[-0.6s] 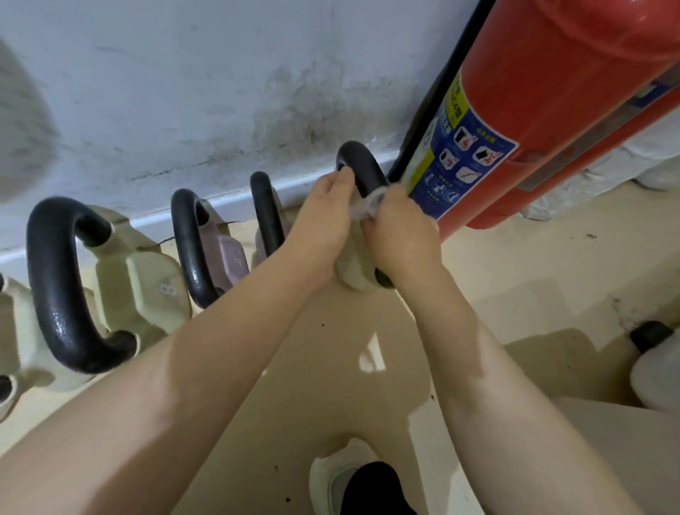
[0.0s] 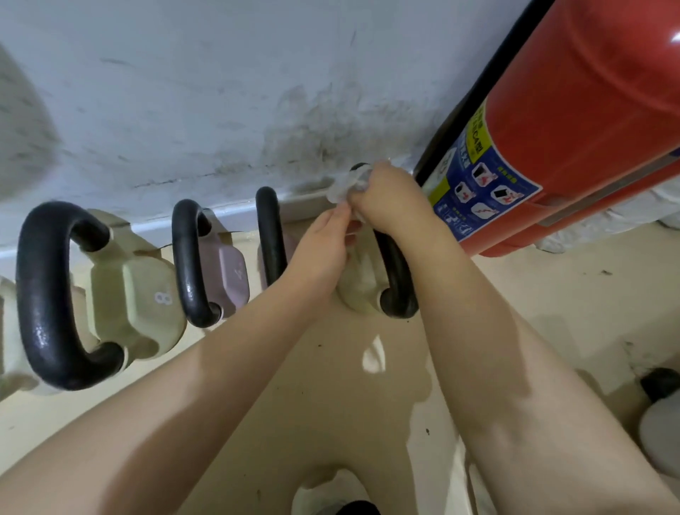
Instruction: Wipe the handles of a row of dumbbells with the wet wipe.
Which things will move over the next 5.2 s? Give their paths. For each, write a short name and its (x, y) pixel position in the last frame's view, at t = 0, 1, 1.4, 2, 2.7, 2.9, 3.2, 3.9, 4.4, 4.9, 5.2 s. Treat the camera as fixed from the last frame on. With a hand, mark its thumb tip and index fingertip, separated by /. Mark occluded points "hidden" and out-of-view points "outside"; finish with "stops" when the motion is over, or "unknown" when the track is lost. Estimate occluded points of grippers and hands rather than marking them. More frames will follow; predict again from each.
white wet wipe: (346, 186) (339, 195) (313, 210) (319, 175) (353, 179) (368, 200) (362, 192) (366, 216) (368, 229) (368, 242) (378, 290)
pale green kettlebell with black handle: (376, 253) (368, 256) (356, 268) (334, 268) (372, 258) (368, 253) stops
left hand: (344, 201)/(359, 209) (390, 245)/(386, 237) (380, 263)/(381, 254) (358, 267)/(362, 257) (403, 235)/(402, 224) (389, 251)/(387, 255) (353, 212)/(352, 192) (357, 177)/(378, 194) (333, 185)/(368, 189) (344, 207)/(375, 217) (374, 238)/(396, 247)
right hand: (354, 186)/(367, 183) (332, 200)/(327, 202) (318, 181)/(314, 193) (329, 181)/(304, 177) (357, 175)/(350, 205) (372, 218)/(375, 228) (376, 190)/(374, 178) (388, 174)/(382, 203) (400, 193)/(366, 210) (406, 188)/(370, 224) (430, 241)/(385, 250)

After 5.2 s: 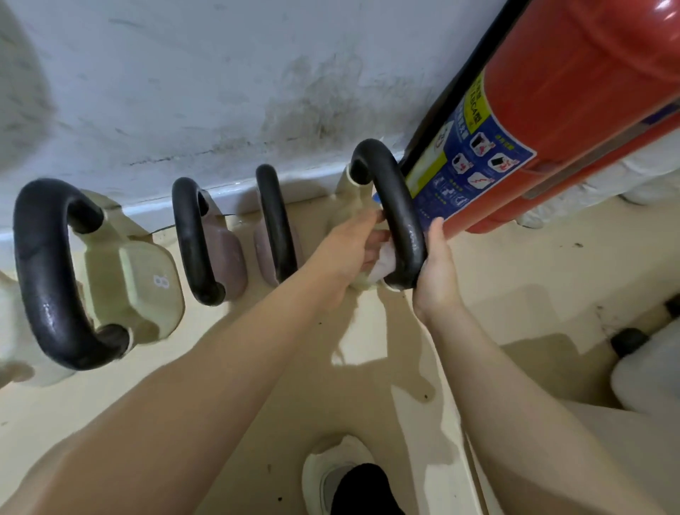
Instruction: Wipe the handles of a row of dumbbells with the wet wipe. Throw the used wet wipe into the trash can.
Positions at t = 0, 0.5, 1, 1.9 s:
left hand: (377, 209)/(398, 218) (374, 241)/(387, 235) (326, 224)/(355, 245) unknown
right hand: (429, 212)/(386, 223) (411, 267)/(415, 241) (392, 268)/(377, 259) unknown

